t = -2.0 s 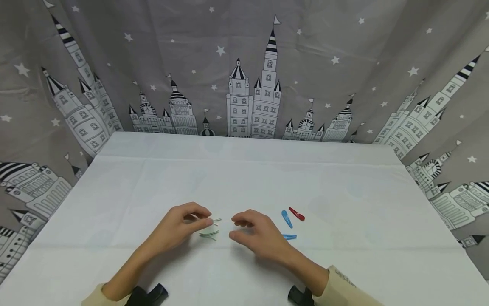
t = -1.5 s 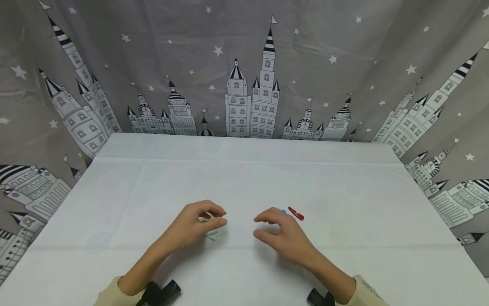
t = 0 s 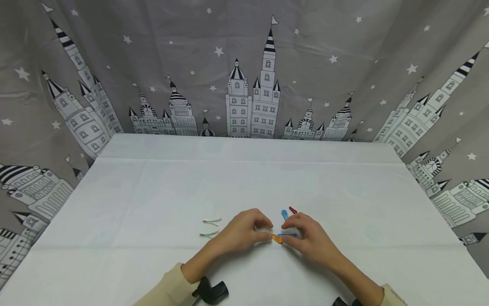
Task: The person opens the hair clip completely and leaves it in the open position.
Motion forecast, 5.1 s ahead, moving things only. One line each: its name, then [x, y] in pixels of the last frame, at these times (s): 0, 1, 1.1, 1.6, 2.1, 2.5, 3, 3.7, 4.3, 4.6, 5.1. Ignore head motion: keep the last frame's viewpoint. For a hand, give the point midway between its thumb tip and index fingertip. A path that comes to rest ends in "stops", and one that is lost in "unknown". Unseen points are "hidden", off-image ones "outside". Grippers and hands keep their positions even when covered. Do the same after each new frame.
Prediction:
orange snap hair clip: [276, 239] [275, 238] [275, 238] [276, 236] [275, 234] [275, 234] [276, 232] [277, 232] [277, 228] [275, 229] [263, 229]
left hand: [263, 232] [259, 237] [259, 237] [260, 237] [260, 236] [261, 236] [262, 234] [263, 235] [263, 229] [262, 230] [250, 231]
right hand: [272, 234] [270, 240] [270, 240] [269, 237] [271, 236] [270, 237] [272, 236] [272, 234] [271, 230] [269, 231] [257, 232]

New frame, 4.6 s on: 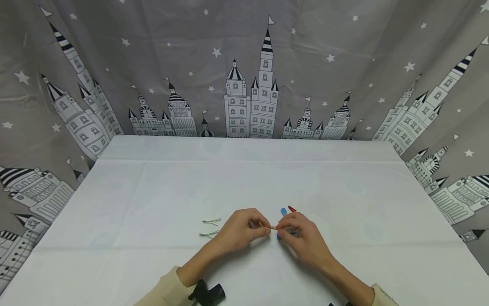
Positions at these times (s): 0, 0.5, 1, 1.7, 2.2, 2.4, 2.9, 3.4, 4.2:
orange snap hair clip: [274, 228] [262, 228] [250, 227] [245, 227] [246, 233] [246, 234] [247, 236] [245, 232] [243, 228]
left hand: [261, 229] [249, 231] [238, 230] [234, 231] [235, 237] [235, 238] [234, 240] [233, 237] [228, 229]
right hand: [267, 230] [256, 232] [244, 230] [240, 229] [239, 235] [240, 235] [240, 239] [239, 235] [240, 230]

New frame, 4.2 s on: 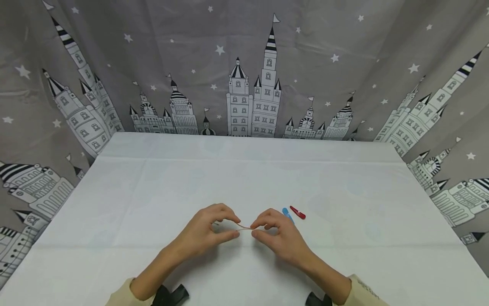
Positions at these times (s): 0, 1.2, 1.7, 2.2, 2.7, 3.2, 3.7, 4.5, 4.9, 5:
orange snap hair clip: [245, 228] [240, 222] [237, 220] stops
right hand: [242, 230] [237, 225] [233, 222] stops

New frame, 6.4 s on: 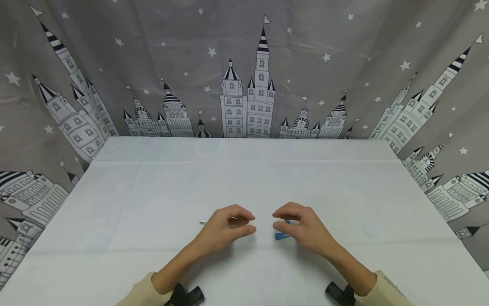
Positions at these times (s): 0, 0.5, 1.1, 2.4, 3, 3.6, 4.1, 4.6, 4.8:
left hand: [246, 224] [258, 230] [269, 236] stops
right hand: [263, 221] [278, 225] [279, 229] [279, 234] stops

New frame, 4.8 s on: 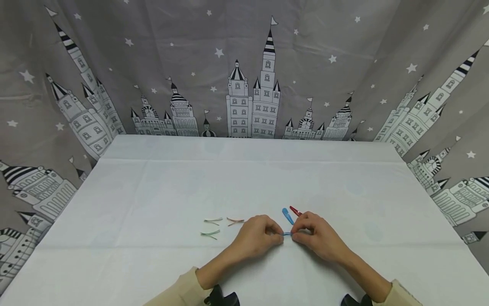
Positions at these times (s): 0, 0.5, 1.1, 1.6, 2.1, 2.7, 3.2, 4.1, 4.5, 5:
blue snap hair clip: [287, 234] [286, 231] [280, 232] [268, 235] [259, 238] [252, 242] [250, 244] [245, 237] [242, 236] [239, 234]
left hand: [273, 237] [272, 233] [266, 232] [255, 236] [246, 241] [241, 247] [237, 249] [231, 241] [229, 239] [224, 236]
right hand: [282, 236] [281, 232] [274, 235] [262, 239] [254, 241] [248, 244] [245, 245] [242, 238] [239, 239] [237, 237]

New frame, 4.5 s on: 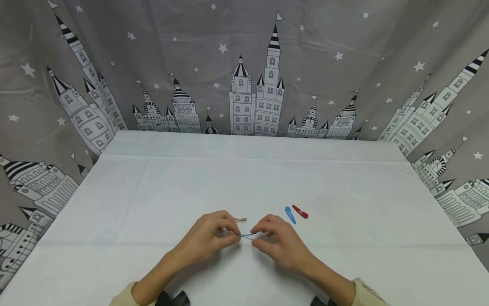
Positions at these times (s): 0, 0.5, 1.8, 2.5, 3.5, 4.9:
left hand: [232, 238] [227, 235] [223, 233] [222, 233] [223, 235] [264, 213]
right hand: [242, 238] [240, 235] [235, 232] [235, 233] [235, 233] [277, 222]

